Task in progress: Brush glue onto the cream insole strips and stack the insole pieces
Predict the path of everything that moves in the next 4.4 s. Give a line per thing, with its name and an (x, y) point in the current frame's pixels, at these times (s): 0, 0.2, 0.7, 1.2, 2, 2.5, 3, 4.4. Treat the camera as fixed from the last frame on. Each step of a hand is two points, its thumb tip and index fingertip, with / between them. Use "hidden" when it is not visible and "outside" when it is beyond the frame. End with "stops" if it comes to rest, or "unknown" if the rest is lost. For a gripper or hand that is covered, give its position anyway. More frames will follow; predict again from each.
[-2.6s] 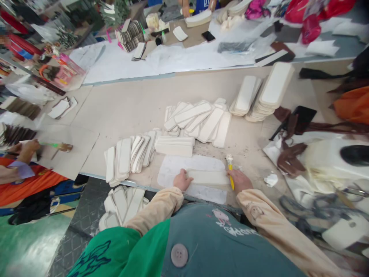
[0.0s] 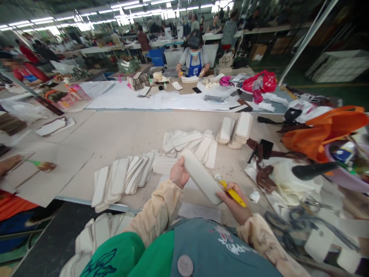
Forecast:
yellow-handled glue brush: (231, 192) (230, 193) (231, 194) (229, 193) (224, 183) (224, 194) (218, 188) (262, 208)
cream two-layer insole: (202, 177) (201, 178) (202, 179) (203, 178) (208, 181) (197, 177) (195, 170) hidden
left hand: (184, 156)/(185, 155) (182, 158)/(185, 156) (182, 159)/(185, 156) (199, 165)/(194, 162) (204, 168)/(202, 167) (186, 158)/(186, 160) (193, 161)/(193, 161) (190, 174)/(191, 173)
right hand: (219, 193)/(228, 192) (218, 194)/(226, 191) (218, 195)/(226, 192) (219, 194)/(226, 193) (210, 183)/(219, 181) (214, 193)/(221, 194) (207, 185)/(214, 188) (258, 203)/(256, 205)

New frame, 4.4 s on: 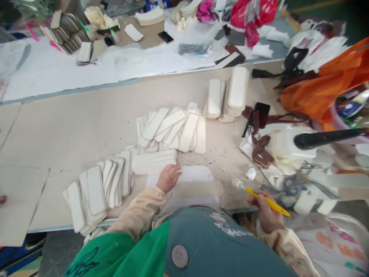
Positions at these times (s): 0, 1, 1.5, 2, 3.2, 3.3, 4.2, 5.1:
yellow-handled glue brush: (264, 199) (280, 212) (342, 203) hidden (218, 190) (226, 190) (230, 194) (214, 192)
left hand: (179, 172)/(180, 168) (183, 185)/(183, 186) (175, 188)/(173, 179) (175, 187)/(173, 182) (174, 194)/(178, 193) stops
right hand: (260, 195)/(256, 193) (297, 213)/(277, 211) (341, 199)/(324, 193) unknown

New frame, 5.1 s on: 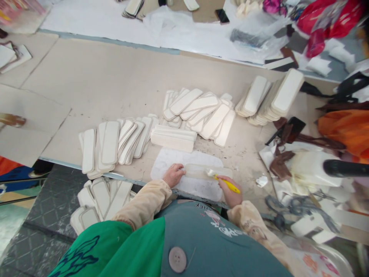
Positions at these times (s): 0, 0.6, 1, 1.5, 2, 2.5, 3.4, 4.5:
yellow-handled glue brush: (225, 182) (236, 184) (207, 180) (207, 181) (207, 178) (202, 178) (244, 187) (213, 182)
right hand: (220, 180)/(218, 179) (233, 182)/(231, 179) (206, 180)/(203, 177) (204, 180)/(202, 178) (203, 178)/(201, 176) (200, 178)/(197, 176) (241, 186)/(237, 183) (210, 182)/(207, 179)

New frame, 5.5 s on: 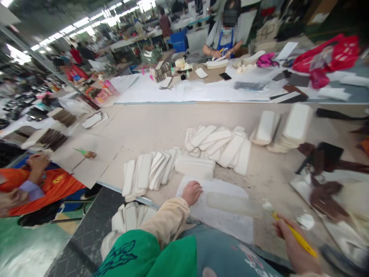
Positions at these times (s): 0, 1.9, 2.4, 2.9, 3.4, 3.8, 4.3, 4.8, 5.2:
yellow-handled glue brush: (291, 230) (281, 231) (282, 228) (277, 225) (275, 227) (272, 226) (271, 225) (274, 227) (271, 220)
thin cream insole strip: hidden hidden hidden (196, 172) (197, 183) (197, 183) (196, 184) (195, 187) (220, 198)
left hand: (200, 190)/(201, 188) (185, 170)/(187, 171) (184, 174)/(185, 175) (184, 177)/(186, 176) (186, 190)/(186, 188) (188, 191)/(189, 180) (189, 191)/(187, 185) (187, 188)/(186, 185) (207, 202)/(204, 200)
right hand: (279, 221)/(277, 216) (271, 224)/(271, 219) (270, 220)/(270, 215) (269, 221)/(268, 215) (264, 220)/(266, 215) (262, 220)/(263, 214) (261, 219)/(263, 213) (266, 222)/(265, 216) (255, 222)/(260, 216)

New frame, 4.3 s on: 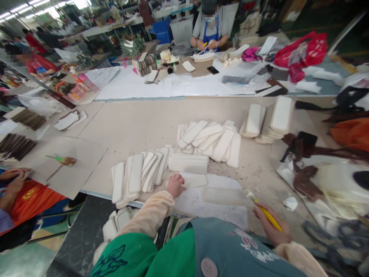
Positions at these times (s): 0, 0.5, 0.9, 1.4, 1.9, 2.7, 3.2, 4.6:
yellow-handled glue brush: (266, 213) (269, 214) (267, 209) (276, 219) (260, 196) (258, 196) (257, 195) (251, 205)
thin cream insole strip: (193, 181) (192, 184) (218, 193) (236, 214) (229, 196) stops
left hand: (186, 189)/(184, 183) (184, 186)/(183, 183) (205, 199)/(202, 196) (210, 209)/(208, 211) (207, 193)/(204, 197) (206, 193)/(204, 197) (206, 194)/(203, 197) (228, 215)/(227, 200)
right hand: (258, 208)/(258, 203) (262, 211)/(260, 205) (253, 213)/(257, 206) (263, 216)/(268, 217) (252, 195)/(254, 196) (253, 196)/(254, 195) (252, 196)/(253, 195) (247, 210)/(247, 206)

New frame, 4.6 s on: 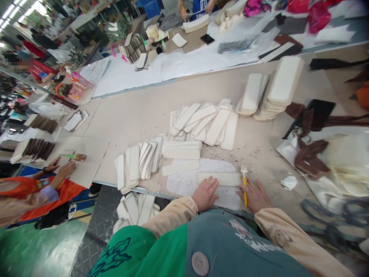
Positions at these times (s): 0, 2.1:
yellow-handled glue brush: (244, 187) (347, 158)
beige insole base piece: (220, 179) (241, 180)
thin cream insole strip: (220, 178) (238, 175)
left hand: (217, 197)/(218, 183) (207, 176)/(206, 175)
right hand: (239, 192)/(240, 188) (301, 165)/(320, 162)

